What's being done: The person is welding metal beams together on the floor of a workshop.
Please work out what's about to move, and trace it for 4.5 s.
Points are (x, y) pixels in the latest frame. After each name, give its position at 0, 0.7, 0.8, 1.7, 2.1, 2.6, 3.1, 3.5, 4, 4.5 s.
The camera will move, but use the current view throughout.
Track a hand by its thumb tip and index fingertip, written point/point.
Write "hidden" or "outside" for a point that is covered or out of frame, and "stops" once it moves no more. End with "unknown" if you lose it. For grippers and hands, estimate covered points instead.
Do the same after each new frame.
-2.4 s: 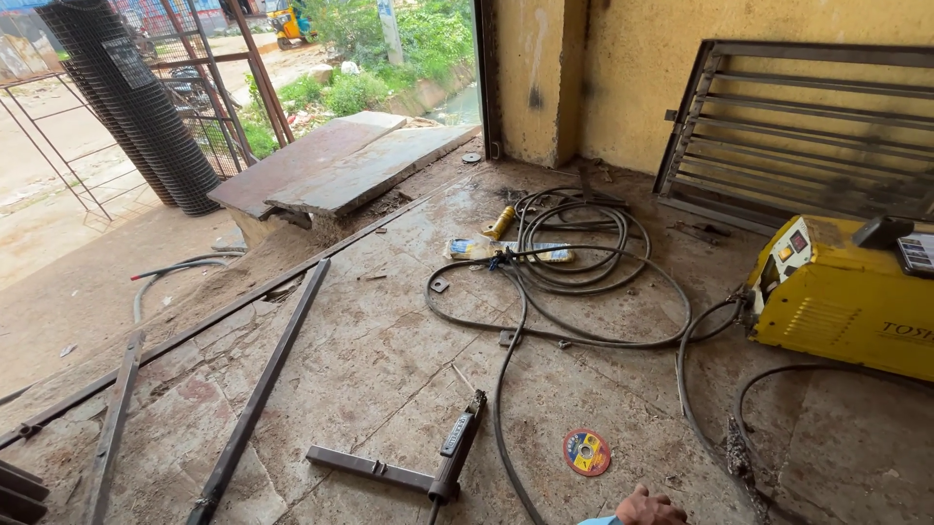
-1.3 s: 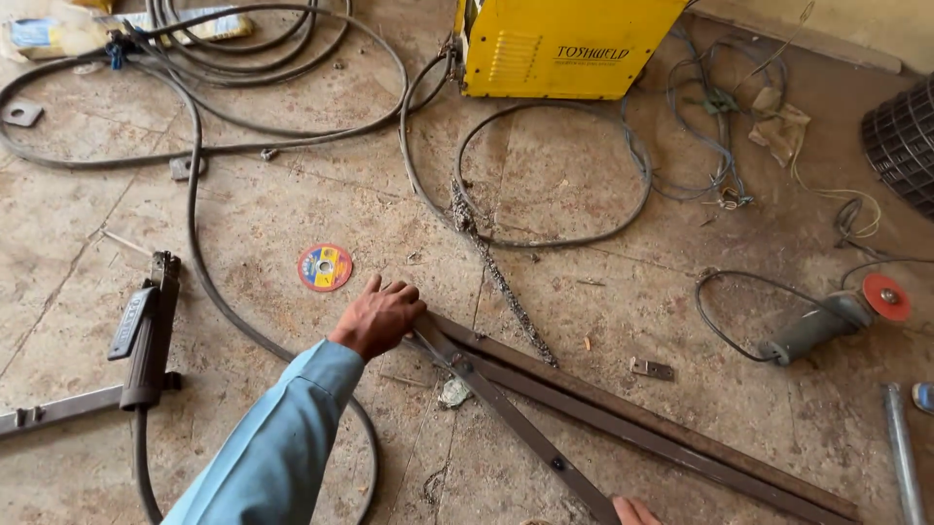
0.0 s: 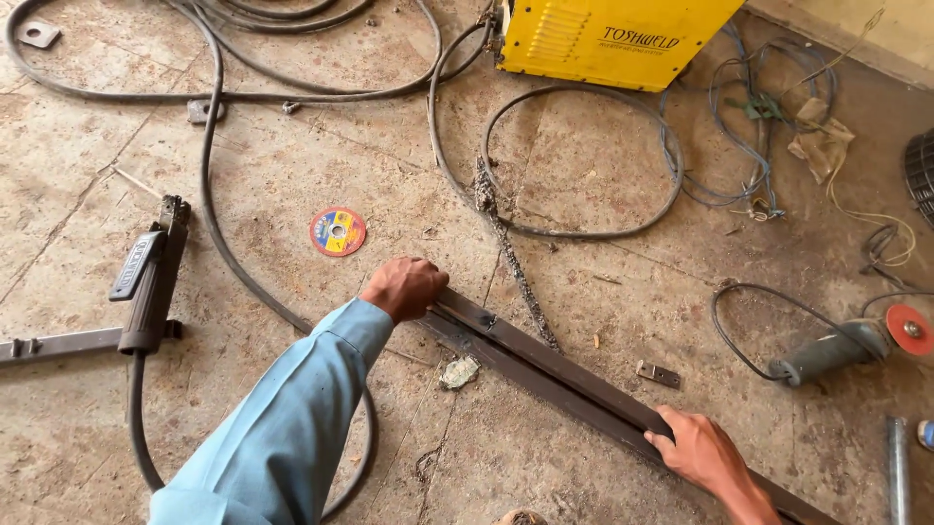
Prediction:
long dark square steel tube: (620, 404) (610, 396) (611, 397) (574, 397) (574, 397) (606, 405) (613, 418) (592, 394) (596, 398) (596, 402)
black welding electrode holder with cable: (155, 274) (155, 274) (155, 274) (192, 271) (505, 430) (548, 432) (560, 440) (542, 433) (534, 432) (544, 436)
left hand: (428, 288)/(433, 286) (438, 281)/(434, 280) (435, 283)/(432, 280) (197, 290)/(199, 326) (502, 465)/(484, 446) (414, 283)/(399, 265) (417, 289)/(388, 291) (417, 285)/(388, 285) (418, 287)/(388, 284) (419, 289)/(369, 267)
right hand: (650, 434)/(659, 411) (653, 433)/(649, 401) (654, 433)/(652, 398) (488, 508)/(485, 481) (522, 466)/(546, 382) (544, 501)/(586, 395) (545, 508)/(584, 409) (530, 499)/(578, 410) (528, 504)/(566, 407) (537, 507)/(579, 417)

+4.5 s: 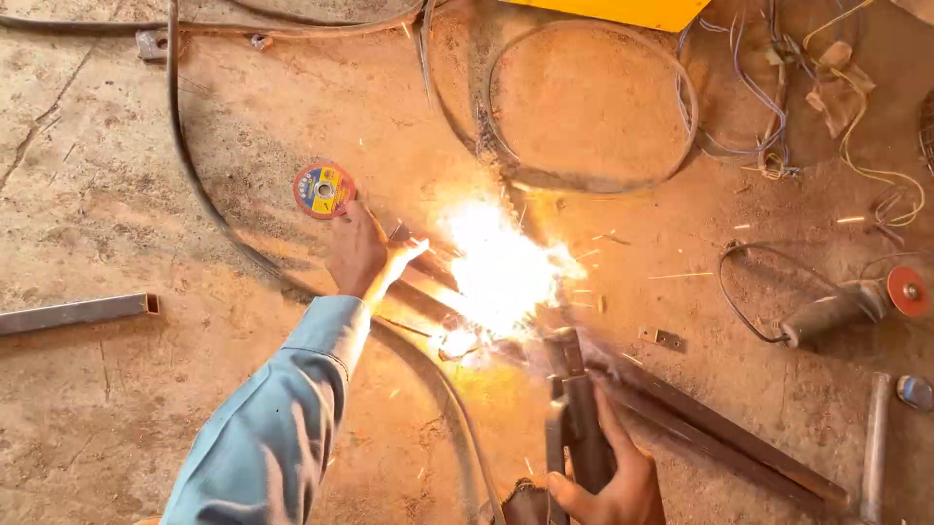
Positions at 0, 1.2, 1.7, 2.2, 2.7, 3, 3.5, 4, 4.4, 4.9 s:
left hand: (425, 241)/(368, 216) (424, 243)/(384, 251) (425, 246)/(383, 247) (419, 243)/(403, 232) (428, 247)/(387, 252) (428, 248)/(388, 243) (426, 246)/(387, 251) stops
right hand: (558, 474)/(598, 381) (562, 464)/(599, 375) (556, 461)/(596, 373) (563, 462)/(597, 367) (562, 457)/(599, 367) (561, 458)/(596, 370) (563, 466)/(598, 374) (561, 461)/(598, 376) stops

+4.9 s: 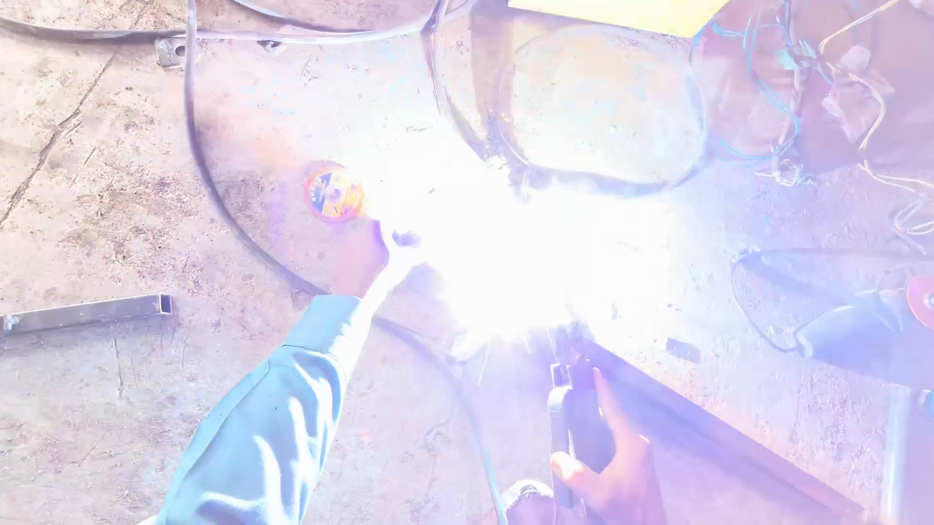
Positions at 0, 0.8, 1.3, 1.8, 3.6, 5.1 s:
long dark square steel tube: (623, 373) (620, 373) (621, 376) (617, 372) (625, 354) (622, 350)
left hand: (433, 248)/(395, 254) (435, 248)/(394, 253) (433, 252)/(397, 253) (426, 262)/(429, 244) (423, 254)/(438, 248) (431, 260)/(442, 245)
right hand: (560, 456)/(601, 368) (561, 463)/(595, 377) (571, 462)/(607, 376) (580, 470)/(611, 383) (549, 426)/(595, 359) (557, 442)/(597, 370)

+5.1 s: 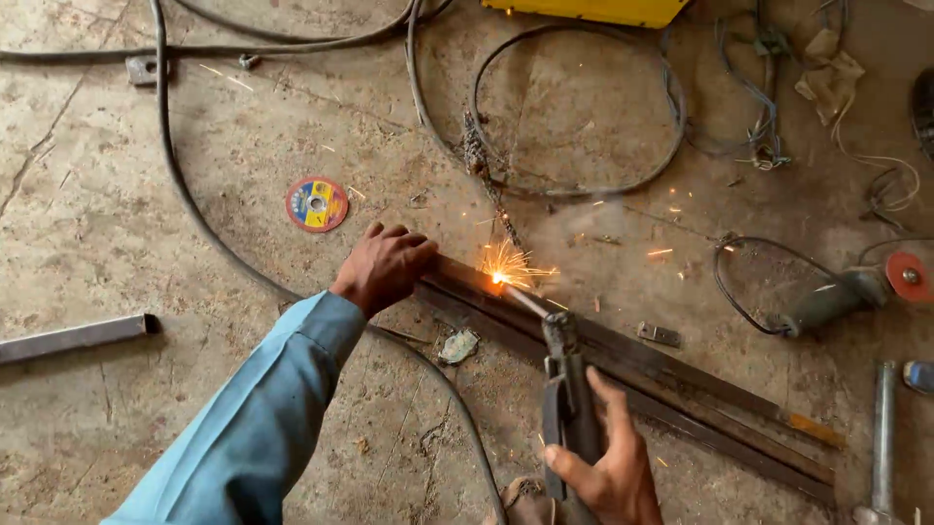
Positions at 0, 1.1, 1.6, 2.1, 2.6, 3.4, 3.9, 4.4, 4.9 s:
right hand: (557, 448)/(596, 371) (550, 452)/(585, 372) (553, 443)/(590, 367) (548, 443)/(587, 365) (556, 435)/(596, 366) (558, 440)/(597, 366) (548, 435)/(584, 367) (553, 430)/(586, 365) (585, 414)/(582, 359)

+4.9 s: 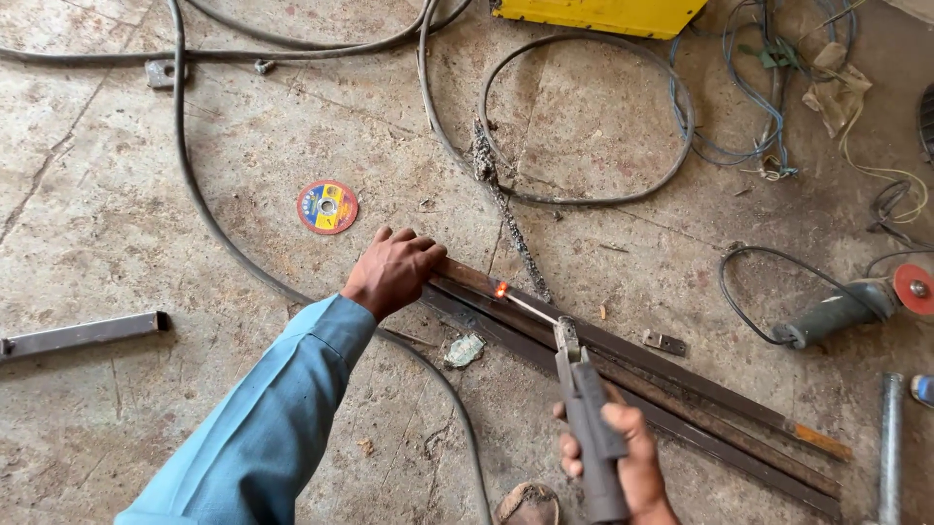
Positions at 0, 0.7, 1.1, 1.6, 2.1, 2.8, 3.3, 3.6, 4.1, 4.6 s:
black welding electrode holder with cable: (588, 408) (554, 400) (567, 401) (561, 397) (570, 401) (558, 398) (581, 404) (550, 395) stops
right hand: (586, 423)/(582, 368) (541, 448)/(580, 367) (557, 441)/(595, 371) (542, 443)/(584, 368) (556, 444)/(594, 369) (547, 443)/(581, 375) (583, 414)/(574, 366) (536, 452)/(572, 368) (546, 438)/(583, 367) (533, 439)/(572, 363)

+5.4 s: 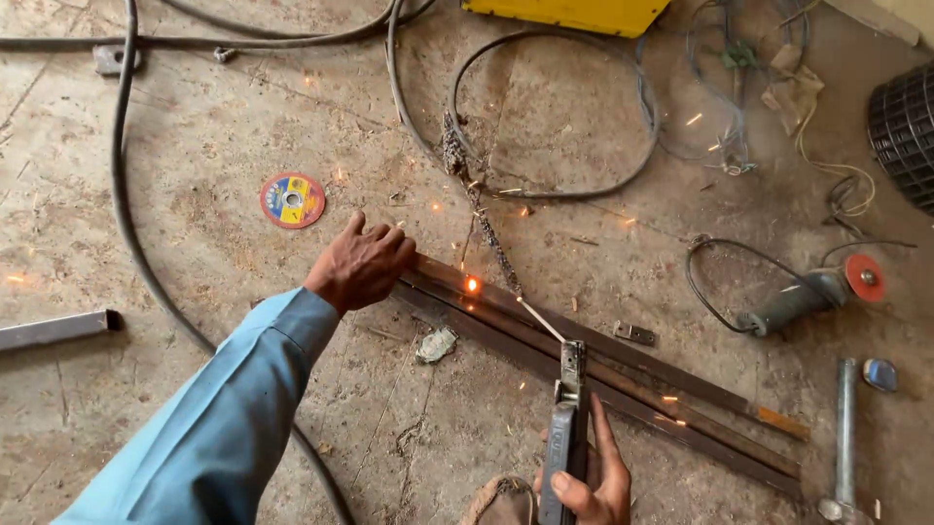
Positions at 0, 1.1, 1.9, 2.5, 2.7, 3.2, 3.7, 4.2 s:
black welding electrode holder with cable: (569, 430) (542, 413) (539, 392) stops
left hand: (396, 263)/(401, 247) (424, 284)/(408, 266) (410, 276)/(411, 269) (404, 278)/(412, 270) (404, 278)/(411, 274) (405, 280)/(412, 274) (405, 279)/(411, 275) (405, 276)/(417, 265)
right hand: (561, 474)/(595, 394) (537, 455)/(566, 375) (523, 440)/(564, 370) (525, 440)/(570, 369) (519, 437)/(565, 368) (535, 430)/(560, 365) (531, 433)/(573, 363) (518, 438)/(560, 368)

